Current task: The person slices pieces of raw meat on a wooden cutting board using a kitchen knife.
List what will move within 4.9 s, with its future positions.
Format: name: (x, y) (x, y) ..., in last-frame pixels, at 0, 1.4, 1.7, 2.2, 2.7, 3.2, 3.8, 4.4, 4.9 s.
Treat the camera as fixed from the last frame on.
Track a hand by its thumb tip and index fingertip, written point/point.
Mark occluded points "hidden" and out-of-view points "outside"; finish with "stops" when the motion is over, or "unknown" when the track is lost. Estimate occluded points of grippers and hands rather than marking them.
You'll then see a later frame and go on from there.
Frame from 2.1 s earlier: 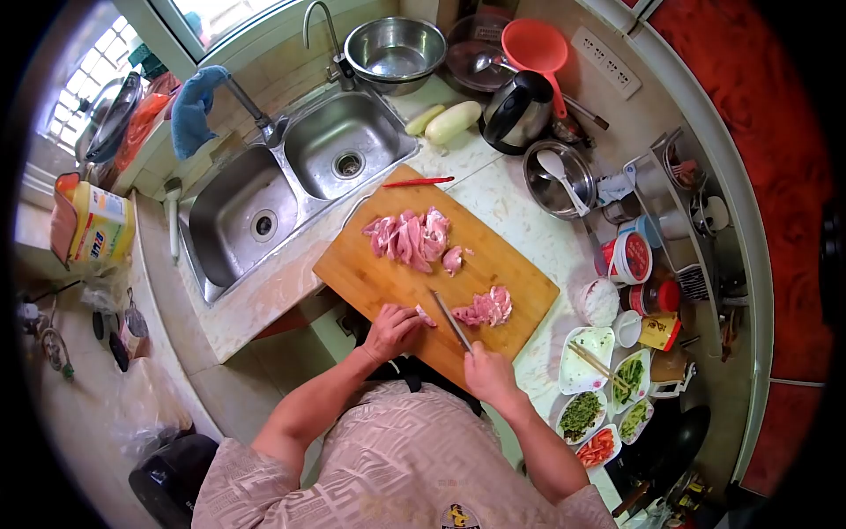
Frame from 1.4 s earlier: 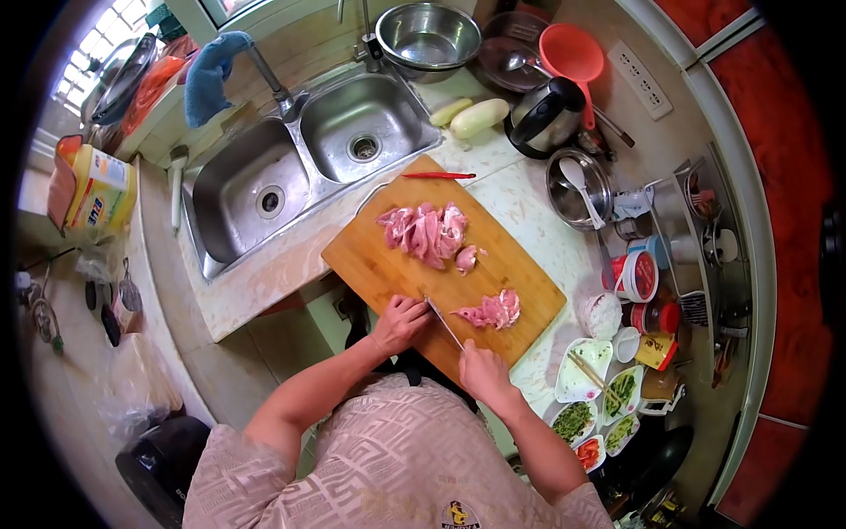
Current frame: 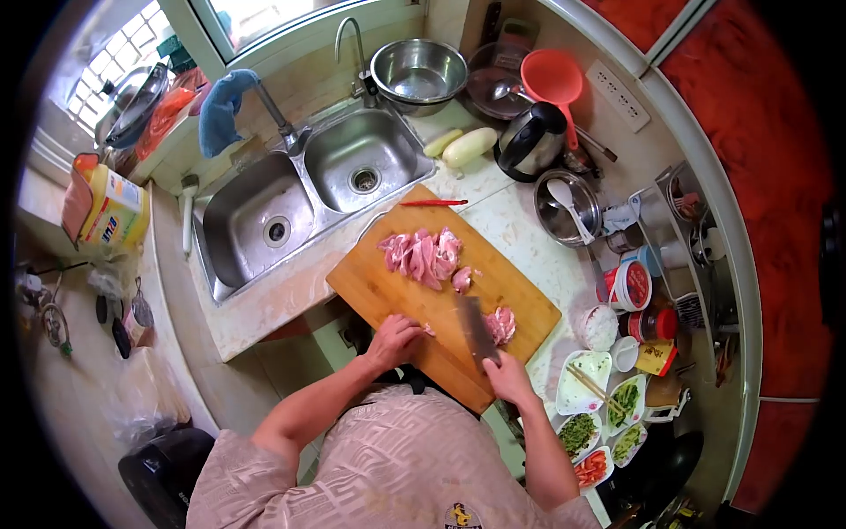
steel cleaver with dark handle: (477, 331) (534, 356) (506, 346) (485, 348) (491, 347) (500, 343) (492, 356) (476, 346) (488, 340)
fatty piece of raw meat: (464, 279) (464, 272) (457, 295) (449, 300) (455, 320) (439, 318) (454, 328) stops
left hand: (420, 339)/(423, 332) (461, 288)/(469, 275) (459, 295)/(468, 283) (449, 315)/(455, 291) (454, 326)/(457, 315) (439, 314)/(432, 310) (440, 346)/(455, 335) (441, 339)/(455, 332) (446, 332)/(461, 323)
right hand: (485, 359)/(487, 360) (527, 378)/(523, 387) (501, 378)/(499, 385) (485, 378)/(489, 383) (488, 379)/(493, 385) (489, 367)/(488, 374) (486, 390)/(490, 394) (476, 377)/(483, 381) (480, 374)/(489, 380)

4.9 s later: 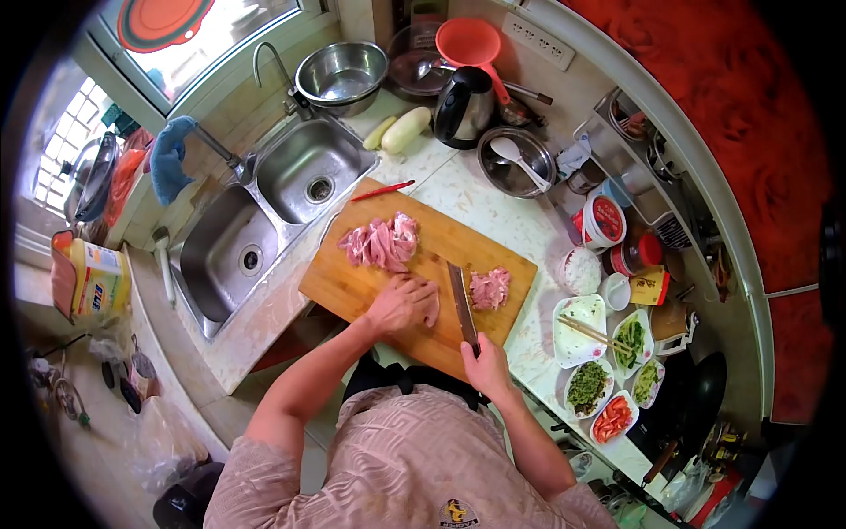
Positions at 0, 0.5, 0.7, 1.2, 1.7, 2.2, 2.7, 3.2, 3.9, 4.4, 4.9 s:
steel cleaver with dark handle: (463, 308) (465, 309) (459, 309) (440, 313) (431, 299) (446, 311) (431, 299) (443, 317) (470, 288) (448, 322) (449, 317)
left hand: (421, 311)/(433, 298) (436, 333)/(444, 322) (429, 319)/(437, 306) (428, 317)/(432, 311) (421, 313)/(425, 306) (424, 310)/(428, 302) (422, 312)/(426, 305) (420, 313)/(428, 305) (424, 319)/(433, 306) (426, 326)/(430, 317) (428, 325)/(436, 313)
right hand: (463, 344)/(474, 348) (469, 347)/(479, 348) (465, 346)/(475, 347) (457, 350)/(464, 342) (448, 339)/(455, 336) (464, 346)/(469, 342) (453, 337)/(459, 333) (467, 355)/(473, 352) (478, 327)/(483, 324) (471, 359)/(478, 354) (473, 350)/(478, 347)

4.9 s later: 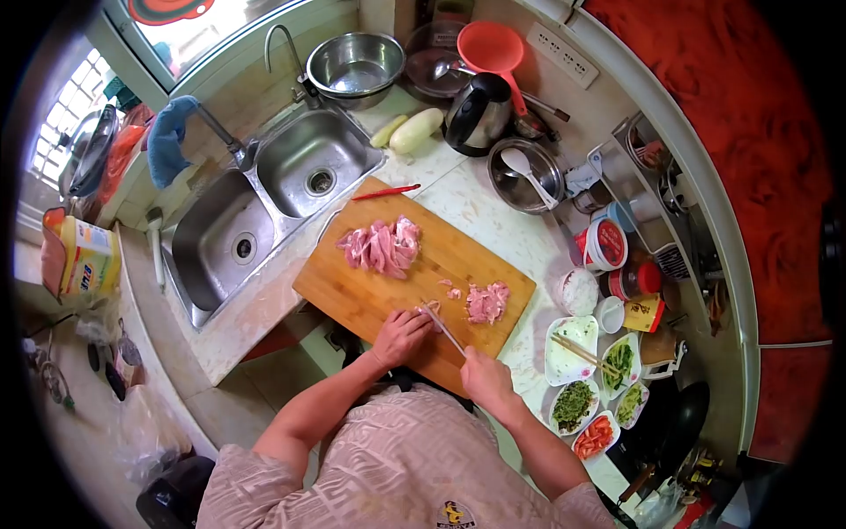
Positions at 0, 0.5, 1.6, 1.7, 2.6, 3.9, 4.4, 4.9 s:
steel cleaver with dark handle: (446, 329) (439, 323) (464, 328) (452, 341) (449, 349) (441, 341) (452, 328) (436, 326)
right hand: (467, 365)/(472, 362) (462, 352)/(468, 349) (480, 361)/(485, 358) (475, 374)/(480, 370) (467, 387)/(474, 381) (461, 378)/(466, 375) (463, 363)/(469, 358) (456, 359)/(461, 355)

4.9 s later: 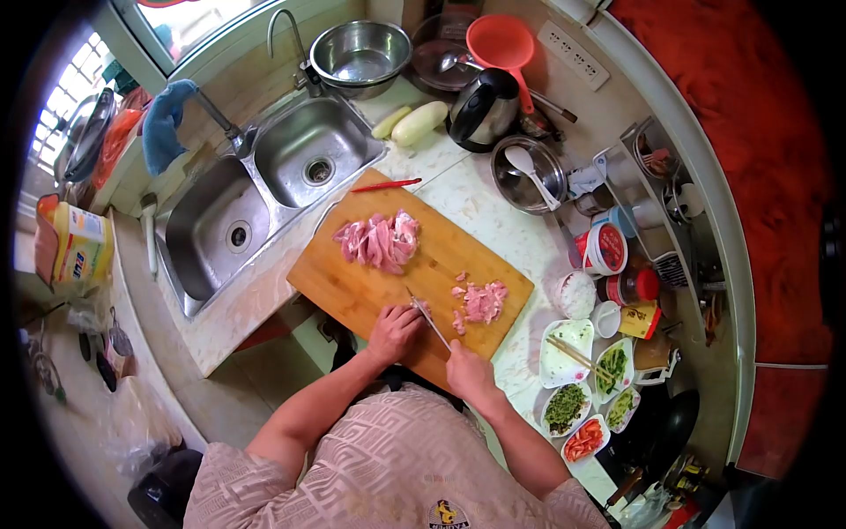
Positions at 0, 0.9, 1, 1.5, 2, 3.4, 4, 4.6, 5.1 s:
steel cleaver with dark handle: (432, 324) (442, 329) (436, 338) (456, 313) (436, 329) (440, 332) (463, 308) (431, 328) (440, 338)
right hand: (451, 358)/(456, 354) (459, 365)/(464, 360) (459, 374)/(463, 369) (467, 350)/(470, 346) (467, 361)/(472, 357) (460, 362)/(466, 361) (475, 340)/(477, 338) (452, 360)/(457, 359) (460, 370)/(465, 369)

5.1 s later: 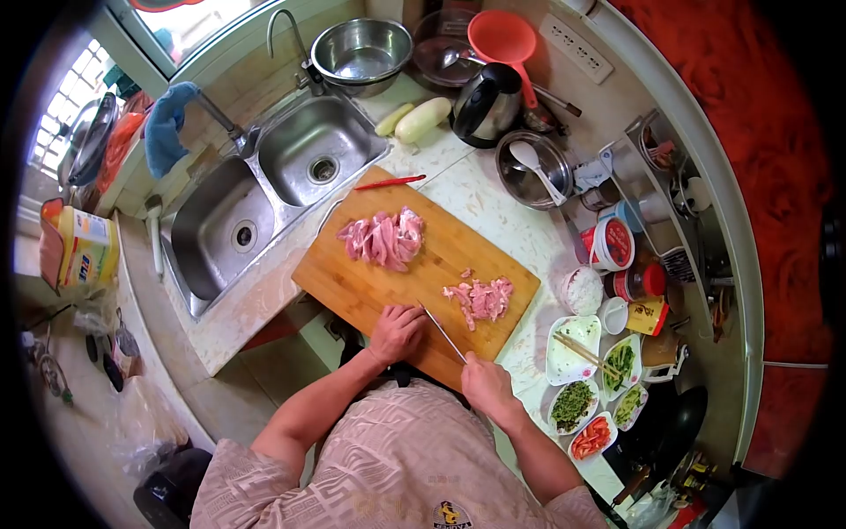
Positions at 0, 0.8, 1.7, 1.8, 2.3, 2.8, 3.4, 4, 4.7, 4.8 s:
steel cleaver with dark handle: (446, 336) (436, 319) (492, 315) (463, 325) (475, 313) (471, 323) (465, 319) (472, 326) (468, 329) (465, 328)
lean slice of raw meat: hidden hidden (373, 242) (370, 242) (372, 257) (424, 294) (436, 317) (419, 282) (430, 321) (430, 320)
left hand: (419, 328)/(425, 318) (420, 329)/(426, 317) (386, 256)/(375, 239) (384, 250)/(374, 237) (368, 252)/(384, 245) (436, 298)/(439, 292) (426, 307)/(435, 289) (424, 285)/(416, 283) (422, 298)/(431, 283) (421, 306)/(431, 291)
right hand: (466, 367)/(471, 367) (452, 349)/(460, 351) (501, 340)/(504, 353) (477, 352)/(479, 360) (482, 338)/(486, 346) (477, 354)/(480, 362) (470, 353)/(479, 359) (474, 361)/(481, 367) (469, 374)/(475, 351) (468, 369)/(475, 346)

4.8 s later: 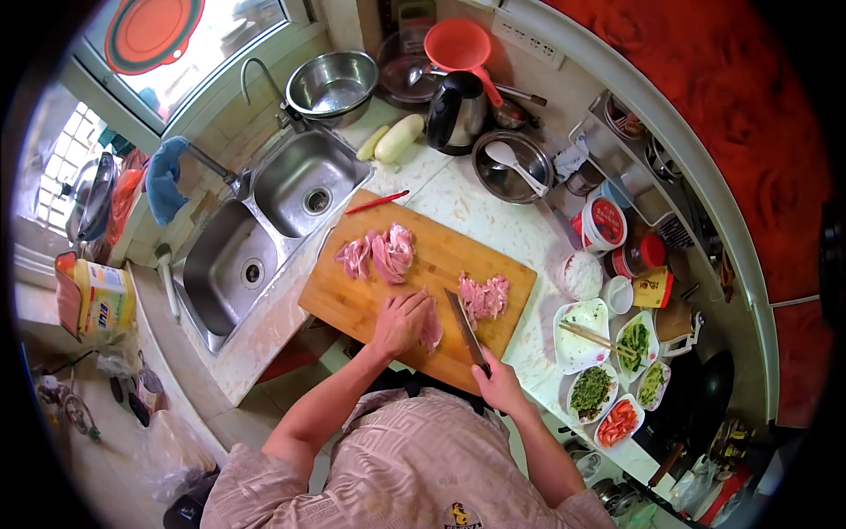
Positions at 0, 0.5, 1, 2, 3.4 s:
steel cleaver with dark handle: (465, 328) (439, 322) (456, 317) (438, 321) (431, 314)
left hand: (420, 313)/(427, 298) (419, 318)/(425, 308) (419, 317)/(425, 306) (421, 320)/(422, 314) (419, 324)/(420, 318)
right hand: (474, 368)/(478, 345) (461, 366)/(464, 340) (464, 348)/(470, 325) (458, 361)/(463, 338) (453, 353)/(457, 339)

